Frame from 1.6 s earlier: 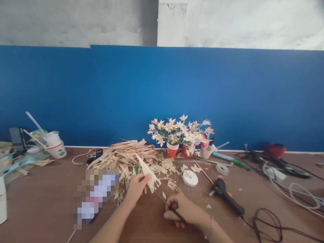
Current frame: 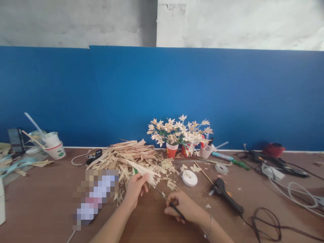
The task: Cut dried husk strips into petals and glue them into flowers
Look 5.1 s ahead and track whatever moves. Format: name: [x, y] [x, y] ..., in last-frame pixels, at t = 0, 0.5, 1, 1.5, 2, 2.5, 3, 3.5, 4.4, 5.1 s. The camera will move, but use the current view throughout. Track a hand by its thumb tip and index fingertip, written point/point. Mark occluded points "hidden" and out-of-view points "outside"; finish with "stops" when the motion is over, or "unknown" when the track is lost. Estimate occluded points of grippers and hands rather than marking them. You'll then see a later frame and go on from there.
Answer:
black-handled scissors: [171, 205] [171, 205] [171, 204] [171, 203] [171, 204] [175, 199] [174, 205] [174, 206] [174, 207] [175, 191]
pale dried husk strip: [143, 172] [144, 172] [143, 171] [142, 172] [142, 171] [144, 170] [149, 175] [151, 176] [151, 176] [140, 174]
left hand: [150, 174]/[148, 180] [150, 175]/[148, 182] [150, 174]/[147, 181] [150, 174]/[149, 181] [151, 175]/[150, 180] [150, 175]/[149, 179] [154, 180]/[153, 184] [156, 182]/[154, 187] [156, 182]/[155, 187] [151, 175]/[150, 178]
right hand: [164, 212]/[168, 210] [164, 213]/[169, 210] [163, 211]/[168, 209] [163, 209]/[168, 208] [163, 211]/[167, 210] [171, 210]/[173, 208] [170, 215]/[172, 214] [170, 217]/[171, 216] [171, 217]/[172, 216] [168, 194]/[171, 196]

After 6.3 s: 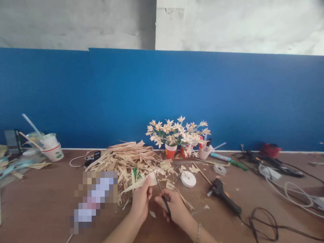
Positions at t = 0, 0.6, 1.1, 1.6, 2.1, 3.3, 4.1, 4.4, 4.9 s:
black-handled scissors: [163, 196] [164, 197] [164, 195] [166, 192] [167, 191] [168, 192] [170, 190] [164, 198] [164, 198]
pale dried husk strip: [143, 182] [141, 178] [145, 181] [143, 179] [154, 182] [152, 183] [150, 181] [145, 179] [145, 179]
left hand: [151, 177]/[150, 186] [151, 177]/[149, 181] [154, 179]/[151, 182] [152, 177]/[148, 181] [162, 185]/[161, 190] [162, 186]/[159, 192] [158, 182]/[156, 189] [153, 177]/[150, 184] [153, 177]/[152, 185]
right hand: [153, 197]/[159, 201] [156, 199]/[160, 202] [156, 194]/[159, 198] [158, 192]/[162, 197] [160, 192]/[162, 196] [162, 193]/[164, 198] [162, 191]/[165, 196] [157, 203]/[159, 206] [156, 200]/[159, 206]

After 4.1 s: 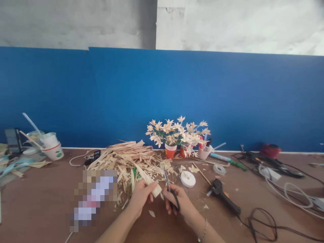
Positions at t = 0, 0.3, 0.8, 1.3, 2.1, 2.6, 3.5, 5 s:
black-handled scissors: [170, 190] [163, 198] [163, 198] [164, 198] [164, 200] [165, 203] [165, 206] [167, 209]
pale dried husk strip: [149, 181] [144, 178] [144, 179] [144, 178] [143, 178] [143, 179] stops
left hand: [158, 181]/[156, 189] [152, 177]/[150, 184] [153, 176]/[151, 185] [151, 174]/[149, 181] [150, 173]/[149, 180] [150, 174]/[149, 180] [153, 180]/[148, 187] [150, 178]/[147, 186]
right hand: [161, 191]/[164, 195] [157, 202]/[159, 206] [155, 200]/[159, 206] [156, 200]/[160, 206] [157, 203]/[160, 209] [158, 206]/[162, 212] [160, 216]/[167, 218] [161, 219]/[166, 219]

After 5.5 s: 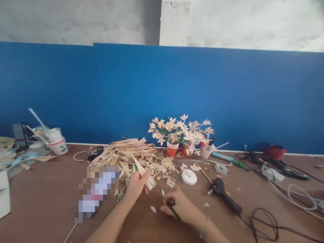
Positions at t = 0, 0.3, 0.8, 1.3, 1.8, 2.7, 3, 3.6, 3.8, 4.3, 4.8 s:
black-handled scissors: [168, 204] [167, 202] [167, 201] [168, 201] [168, 201] [169, 202] [170, 202] [169, 187] [169, 189] [168, 192] [166, 196]
pale dried husk strip: [145, 175] [143, 174] [143, 175] [141, 172] [147, 175] [148, 176] [148, 176] [152, 178] [154, 180] [145, 171] [141, 170]
left hand: [150, 171]/[149, 179] [149, 169]/[148, 178] [150, 170]/[151, 182] [147, 169]/[145, 177] [153, 174]/[150, 180] [155, 176]/[151, 182] [154, 176]/[151, 182] [158, 179]/[156, 181] [161, 181]/[157, 184] [152, 171]/[150, 175] [148, 169]/[148, 174]
right hand: [161, 210]/[167, 212] [159, 207]/[166, 208] [157, 205]/[163, 208] [162, 210]/[166, 211] [163, 208]/[166, 210] [165, 210]/[168, 212] [166, 208]/[169, 210] [161, 191]/[165, 193] [161, 193]/[166, 195] [161, 196]/[162, 197] [158, 202]/[161, 203]

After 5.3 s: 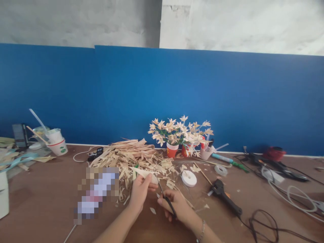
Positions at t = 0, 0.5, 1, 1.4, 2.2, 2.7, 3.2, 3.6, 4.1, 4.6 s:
black-handled scissors: [165, 196] [165, 196] [165, 197] [165, 197] [167, 201] [170, 205] [169, 205] [169, 206] [169, 204] [169, 202]
left hand: [153, 173]/[151, 178] [152, 172]/[150, 177] [151, 172]/[151, 176] [151, 173]/[151, 176] [153, 174]/[151, 179] [154, 180]/[151, 185] [152, 175]/[149, 180] [152, 175]/[149, 180] [151, 172]/[149, 177] [150, 172]/[150, 176]
right hand: [156, 200]/[160, 203] [157, 200]/[161, 204] [158, 200]/[163, 205] [159, 201]/[163, 207] [162, 206]/[166, 210] [165, 211]/[170, 216] [164, 212]/[166, 215] [165, 212]/[167, 215] [164, 209]/[167, 212] [162, 207]/[165, 209]

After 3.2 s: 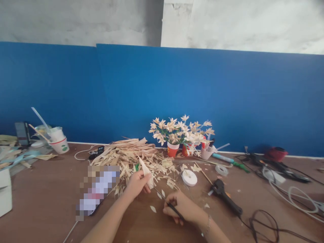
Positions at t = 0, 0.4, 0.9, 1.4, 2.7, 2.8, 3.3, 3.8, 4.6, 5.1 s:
black-handled scissors: [169, 204] [170, 204] [170, 203] [169, 201] [171, 198] [170, 199] [171, 201] [171, 203] [172, 188] [173, 191]
left hand: [152, 174]/[150, 179] [152, 174]/[150, 178] [152, 171]/[150, 176] [151, 171]/[150, 175] [151, 172]/[149, 178] [152, 173]/[151, 178] [154, 176]/[152, 182] [156, 181]/[154, 186] [156, 177]/[155, 179] [152, 173]/[150, 176]
right hand: [165, 211]/[167, 214] [165, 211]/[167, 213] [164, 207]/[167, 210] [163, 206]/[166, 208] [166, 205]/[168, 207] [168, 207]/[168, 208] [168, 208]/[169, 212] [169, 212]/[168, 215] [164, 193]/[167, 194] [165, 192]/[167, 193]

